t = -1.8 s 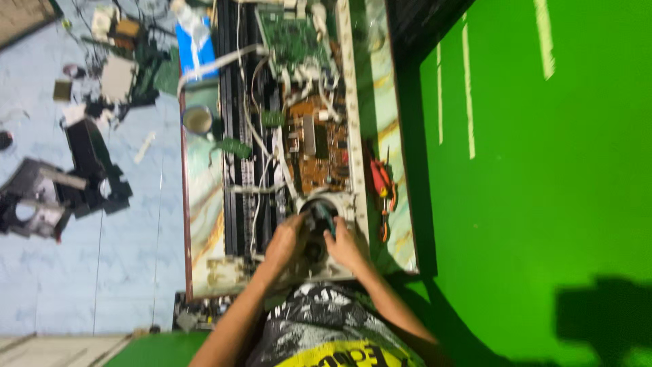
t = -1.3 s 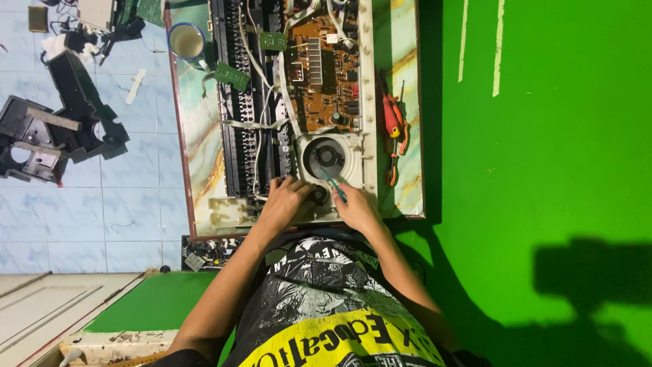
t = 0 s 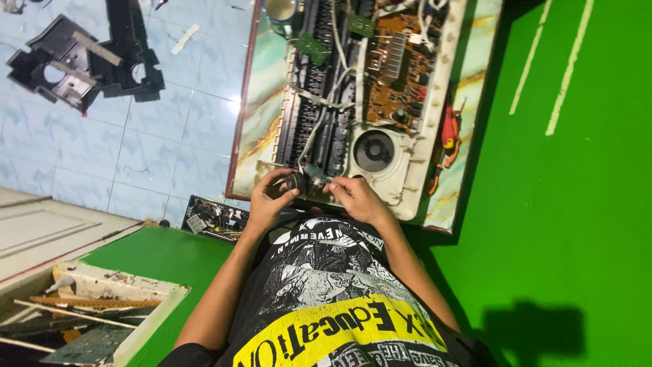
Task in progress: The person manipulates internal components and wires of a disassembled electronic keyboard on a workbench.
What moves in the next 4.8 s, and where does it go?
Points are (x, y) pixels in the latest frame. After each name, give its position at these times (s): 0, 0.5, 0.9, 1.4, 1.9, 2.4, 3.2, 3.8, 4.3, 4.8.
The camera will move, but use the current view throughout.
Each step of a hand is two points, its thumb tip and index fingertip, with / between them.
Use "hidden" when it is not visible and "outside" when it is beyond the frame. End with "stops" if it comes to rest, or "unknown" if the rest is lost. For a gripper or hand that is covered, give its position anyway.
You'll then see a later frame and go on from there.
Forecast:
teal toothbrush: (328, 179) (294, 173) (269, 171) (274, 153) (266, 164) (268, 152) (274, 147) (266, 166) (271, 158) (270, 152)
small black tweeter speaker: (294, 183) (241, 172) (243, 160) (249, 158) (261, 164) stops
left hand: (296, 193)/(290, 172) (235, 177)/(244, 164) (234, 171)/(238, 153) (240, 166)/(252, 153) (252, 171)/(260, 158) stops
right hand: (331, 187)/(327, 190) (301, 179)/(300, 178) (275, 175)/(275, 171) (278, 156)/(275, 151) (274, 163)/(273, 156) (276, 151)/(275, 145) (281, 150)/(281, 144) (274, 162)/(273, 157) (276, 158)/(276, 153) (281, 155)/(280, 151)

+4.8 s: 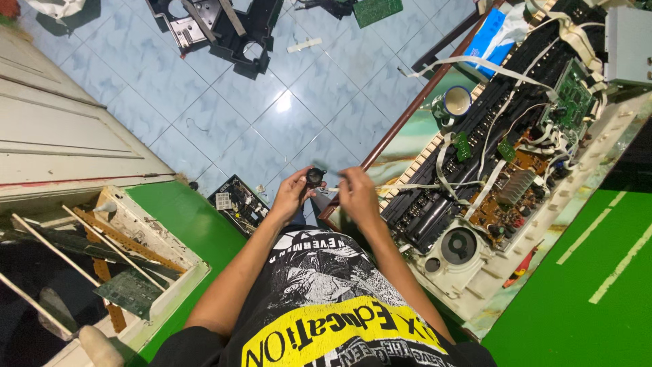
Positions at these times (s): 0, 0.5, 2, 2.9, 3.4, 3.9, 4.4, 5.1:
teal toothbrush: (335, 172) (329, 186) (333, 181) (336, 177) (342, 176) (335, 178) stops
right hand: (344, 180)/(344, 175) (337, 191)/(336, 187) (339, 186)/(339, 181) (341, 183)/(341, 181) (346, 179)/(347, 177) (343, 182)/(341, 179) stops

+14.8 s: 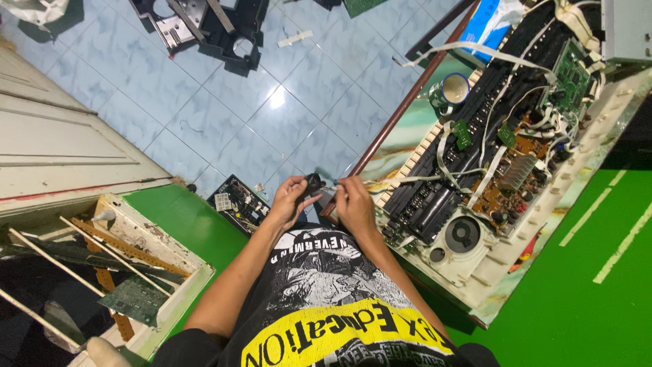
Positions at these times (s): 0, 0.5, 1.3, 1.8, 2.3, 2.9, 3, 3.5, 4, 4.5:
teal toothbrush: (334, 182) (332, 184) (341, 179) (327, 188) (326, 192) (327, 187) (328, 186) (324, 193) stops
right hand: (342, 190)/(341, 189) (339, 190)/(339, 186) (342, 189)/(342, 186) (333, 194)/(333, 192) (331, 197)/(331, 195) (334, 194)/(335, 192) (333, 191)/(333, 189) (329, 198)/(329, 196) (333, 194)/(333, 193) (334, 193)/(334, 192)

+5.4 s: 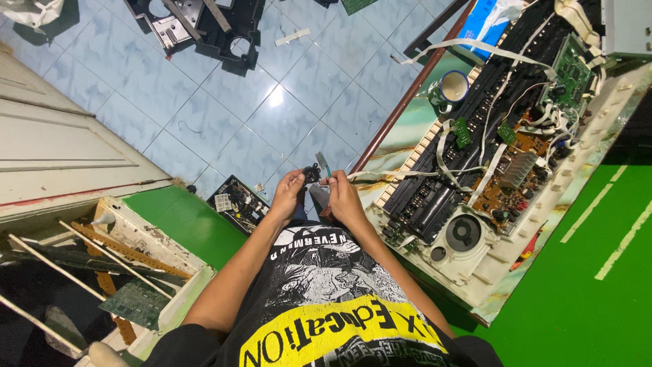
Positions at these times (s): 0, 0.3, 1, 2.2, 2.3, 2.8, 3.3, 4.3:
teal toothbrush: (328, 173) (320, 184) (328, 180) (322, 185) (332, 174) (318, 188) (332, 178) (330, 182)

